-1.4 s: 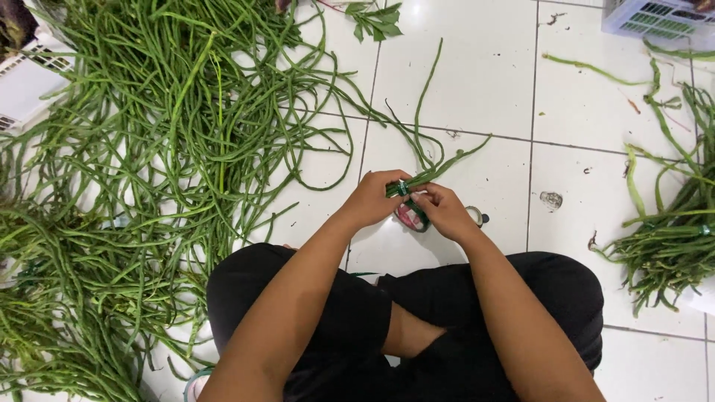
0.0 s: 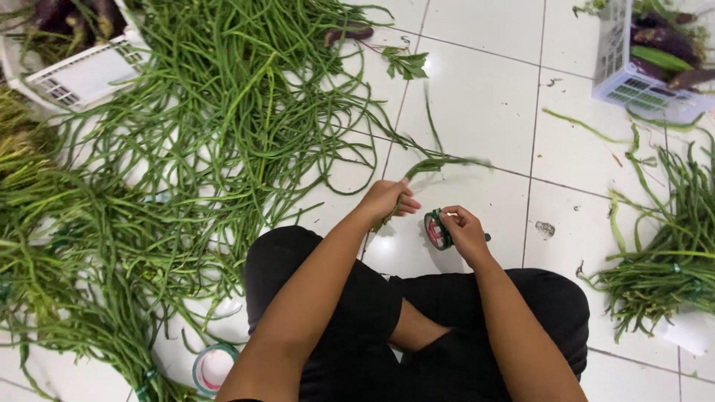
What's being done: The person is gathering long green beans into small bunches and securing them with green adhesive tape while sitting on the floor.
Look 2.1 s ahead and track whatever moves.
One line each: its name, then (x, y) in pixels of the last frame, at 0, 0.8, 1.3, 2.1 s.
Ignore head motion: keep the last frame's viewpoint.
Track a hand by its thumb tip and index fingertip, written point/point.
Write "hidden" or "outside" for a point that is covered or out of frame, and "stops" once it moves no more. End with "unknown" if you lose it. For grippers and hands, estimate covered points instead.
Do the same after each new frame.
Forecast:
small bunch of long green beans: (419, 171) (103, 163) hidden hidden
roll of green tape: (438, 229) (440, 223) (446, 215) (568, 327)
left hand: (404, 179)/(410, 195) (98, 176)/(143, 174) (152, 362)/(149, 366) (259, 294)/(244, 261)
right hand: (443, 215)/(441, 215) (448, 209)/(445, 204) (452, 202)/(453, 196) (621, 348)/(613, 314)

